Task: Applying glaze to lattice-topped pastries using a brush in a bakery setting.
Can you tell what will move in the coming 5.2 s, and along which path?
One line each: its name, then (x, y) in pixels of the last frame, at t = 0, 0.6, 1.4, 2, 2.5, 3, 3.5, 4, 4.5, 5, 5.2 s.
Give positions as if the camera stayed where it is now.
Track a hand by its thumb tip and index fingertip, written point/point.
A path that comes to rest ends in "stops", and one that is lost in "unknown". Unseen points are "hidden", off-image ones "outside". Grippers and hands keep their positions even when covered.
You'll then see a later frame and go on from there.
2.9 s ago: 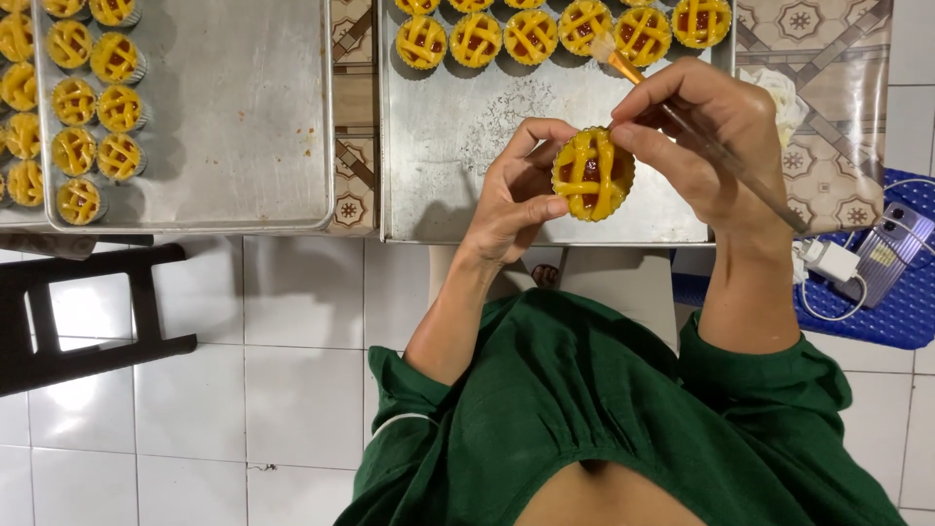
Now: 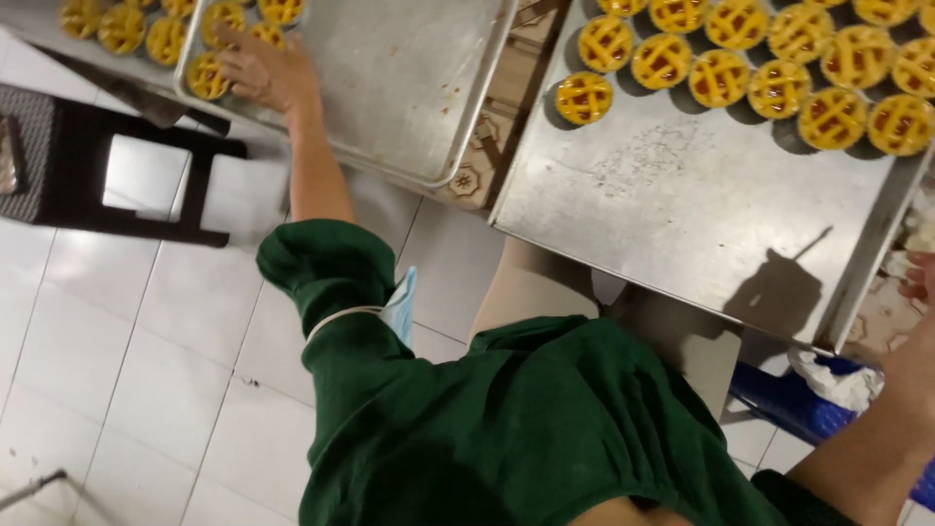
lattice-topped jam tart: hidden (492, 102) outside outside outside outside outside outside outside outside outside
left hand: (289, 30)/(215, 27) (490, 114)/(432, 43) (788, 302)/(779, 196) (782, 320)/(808, 217) (773, 323)/(809, 219) (767, 315)/(792, 215) (776, 305)/(795, 213) (787, 304)/(787, 201) (793, 305)/(774, 199) (795, 304)/(776, 200) (798, 307)/(782, 203)
right hand: (929, 270)/(910, 259) outside outside outside outside outside outside outside outside outside outside

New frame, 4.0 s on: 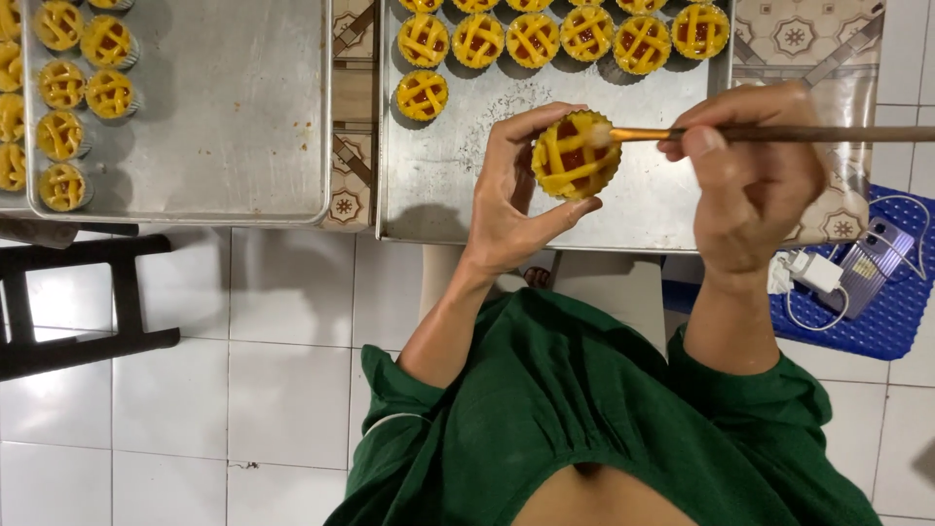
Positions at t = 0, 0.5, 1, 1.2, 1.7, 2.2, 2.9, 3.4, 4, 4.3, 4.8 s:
wooden-handled glazing brush: (760, 134) (770, 113) (764, 121) (762, 121) (752, 108) (752, 110) (702, 147) (681, 146) stops
lattice-topped jam tart: (576, 155) (571, 152) (574, 153) (578, 152) (602, 182) (598, 184) (594, 197) (593, 203) (586, 192) stops
left hand: (595, 201)/(554, 112) (599, 200)/(546, 114) (600, 198)/(547, 114) (603, 200)/(553, 115) (605, 235)/(602, 130) (598, 235)/(579, 147) (567, 232)/(590, 154) (561, 224)/(584, 166) (553, 213)/(583, 160) stops
right hand: (705, 124)/(704, 119) (735, 105)/(731, 96) (726, 110)/(716, 106) (707, 114)/(706, 106) (692, 117)/(680, 115) (696, 112)/(687, 116) (636, 127)/(621, 123) (587, 155)/(601, 140) (589, 137)/(598, 131) (592, 150)/(606, 130) (593, 136)/(601, 130)

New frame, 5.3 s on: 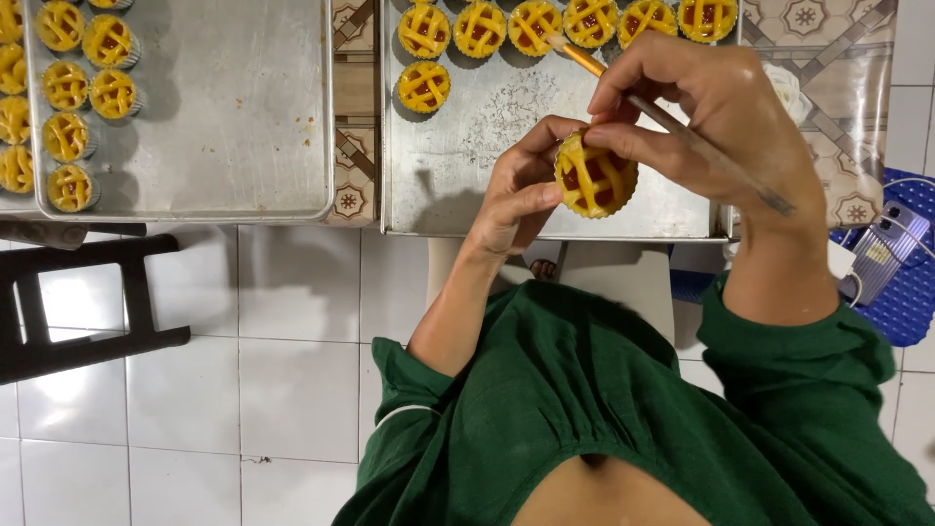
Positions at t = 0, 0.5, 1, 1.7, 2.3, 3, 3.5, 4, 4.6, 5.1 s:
wooden-handled glazing brush: (672, 126) (708, 111) (690, 108) (703, 140) (722, 145) (743, 133) (791, 97) (748, 96) (761, 76) (774, 86)
lattice-topped jam tart: (596, 172) (599, 167) (601, 167) (597, 163) (594, 163) (596, 159) (590, 135) stops
left hand: (562, 192)/(585, 135) (566, 190)/(588, 135) (564, 188)/(599, 134) (562, 184)/(594, 132) (554, 182)/(586, 124) (563, 193)/(582, 128) (598, 192)/(569, 90) (605, 187)/(566, 95) (598, 188)/(561, 95) (606, 187)/(561, 104)
right hand: (587, 131)/(599, 115) (617, 109)/(619, 100) (614, 119)/(616, 102) (629, 113)/(616, 130) (653, 129)/(621, 127) (696, 115)/(662, 111) (775, 88)/(782, 90) (677, 90)/(687, 92) (716, 68)/(720, 76) (738, 70)/(742, 80)

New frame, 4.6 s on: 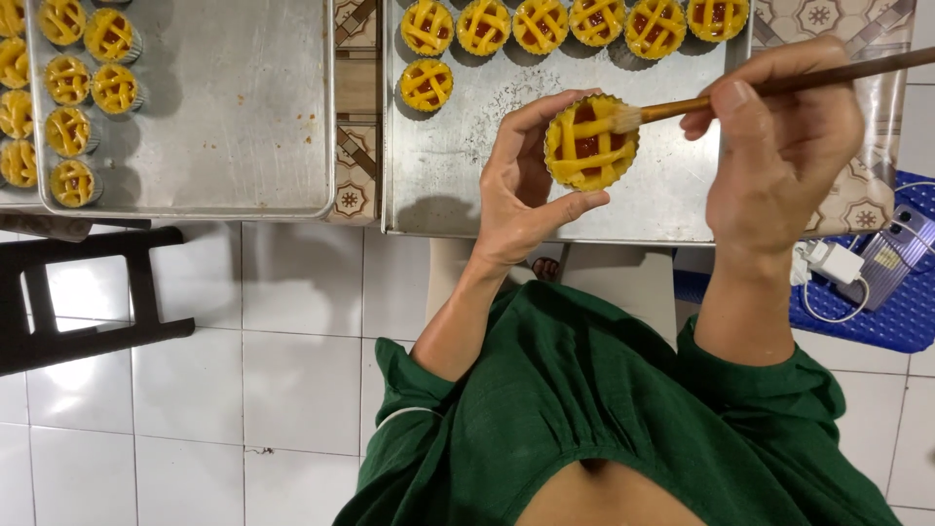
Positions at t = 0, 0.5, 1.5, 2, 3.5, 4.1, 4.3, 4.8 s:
wooden-handled glazing brush: (774, 86) (788, 97) (757, 135) (751, 146) (794, 122) (785, 114) (789, 111) (774, 175)
left hand: (603, 197)/(567, 101) (611, 195)/(567, 111) (619, 194)/(561, 110) (622, 191)/(564, 110) (610, 195)/(554, 116) (611, 201)/(558, 119) (615, 200)/(553, 108) (613, 180)/(541, 112)
right hand: (728, 77)/(732, 84) (751, 80)/(755, 89) (684, 136)/(673, 151) (656, 147)/(659, 151) (750, 109)/(744, 112) (718, 112)/(717, 107) (738, 99)/(737, 100) (717, 152)/(701, 162)

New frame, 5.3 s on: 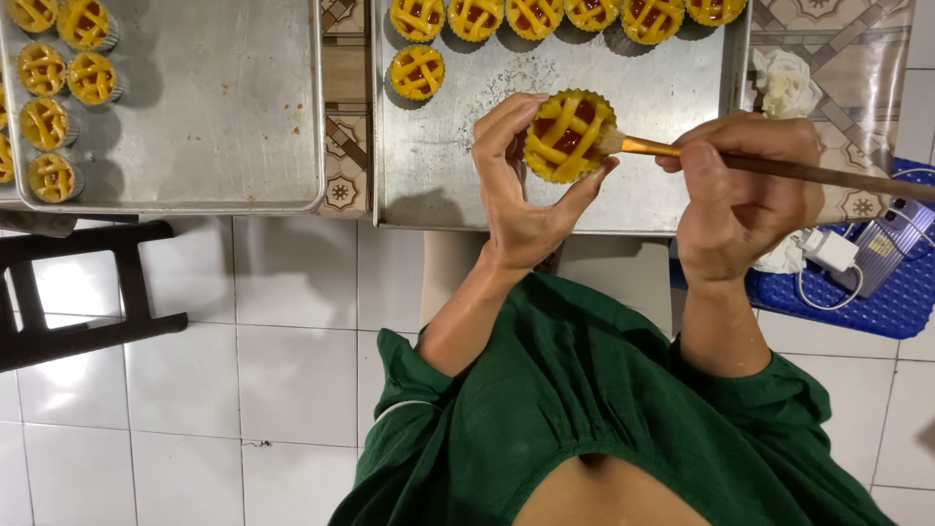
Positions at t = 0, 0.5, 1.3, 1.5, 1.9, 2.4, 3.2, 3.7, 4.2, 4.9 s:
wooden-handled glazing brush: (768, 167) (681, 150) (695, 122) (709, 122) (700, 114) (725, 117) (824, 68) (782, 102) (760, 109) (731, 115)
lattice-topped jam tart: (568, 136) (566, 126) (594, 132) (596, 133) (609, 141) (613, 140) (583, 141) (596, 149) (595, 177) (600, 186)
left hand: (604, 168)/(525, 110) (607, 155)/(535, 88) (612, 168)/(560, 105) (617, 172)/(562, 109) (618, 181)/(584, 107) (628, 183)/(583, 106) (594, 187)/(554, 103) (604, 194)/(576, 108) (602, 224)/(578, 136) (596, 234)/(586, 145)
right hand: (701, 141)/(706, 141) (617, 124)/(631, 117) (636, 100)/(655, 94) (651, 89)/(665, 78) (625, 91)/(653, 75) (646, 79)/(658, 62) (798, 56)/(794, 45) (714, 110)/(722, 108) (701, 113)/(712, 111) (653, 128)/(663, 124)

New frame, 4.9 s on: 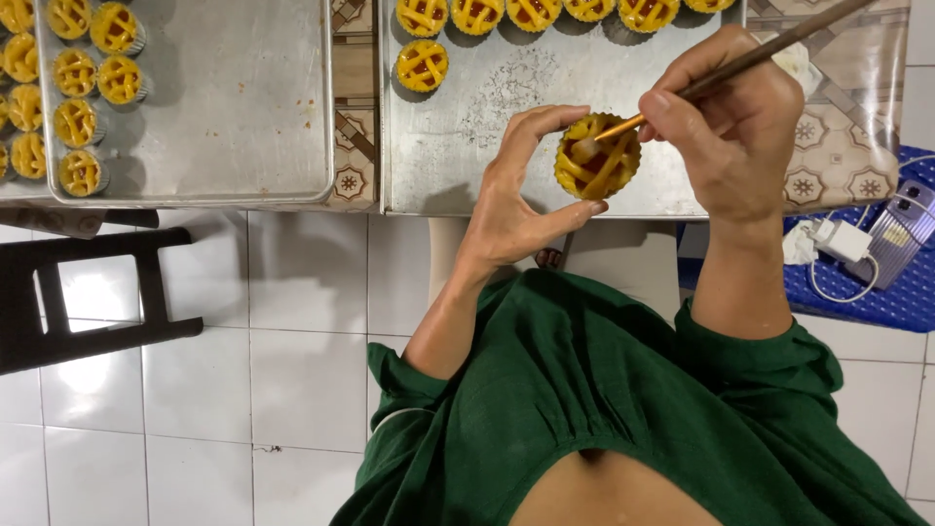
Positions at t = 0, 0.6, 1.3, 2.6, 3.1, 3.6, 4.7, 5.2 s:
wooden-handled glazing brush: (722, 75) (742, 34) (756, 78) hidden hidden (802, 99) (805, 84) (784, 37)
lattice-topped jam tart: (598, 156) (535, 125) (487, 92) (475, 63) stops
lattice-topped jam tart: (120, 79) (120, 79) (120, 79) (120, 79) (120, 79) (125, 64) (545, 82) (579, 118)
left hand: (595, 202)/(582, 113) (554, 162)/(518, 99) (507, 115)/(467, 78) (177, 85)/(105, 104) (171, 64)/(85, 85) (164, 59)/(80, 66) (533, 141)/(520, 48) (542, 135)/(581, 80)
right hand: (646, 91)/(656, 90) (698, 28)/(709, 30) (736, 66)/(746, 69) unknown

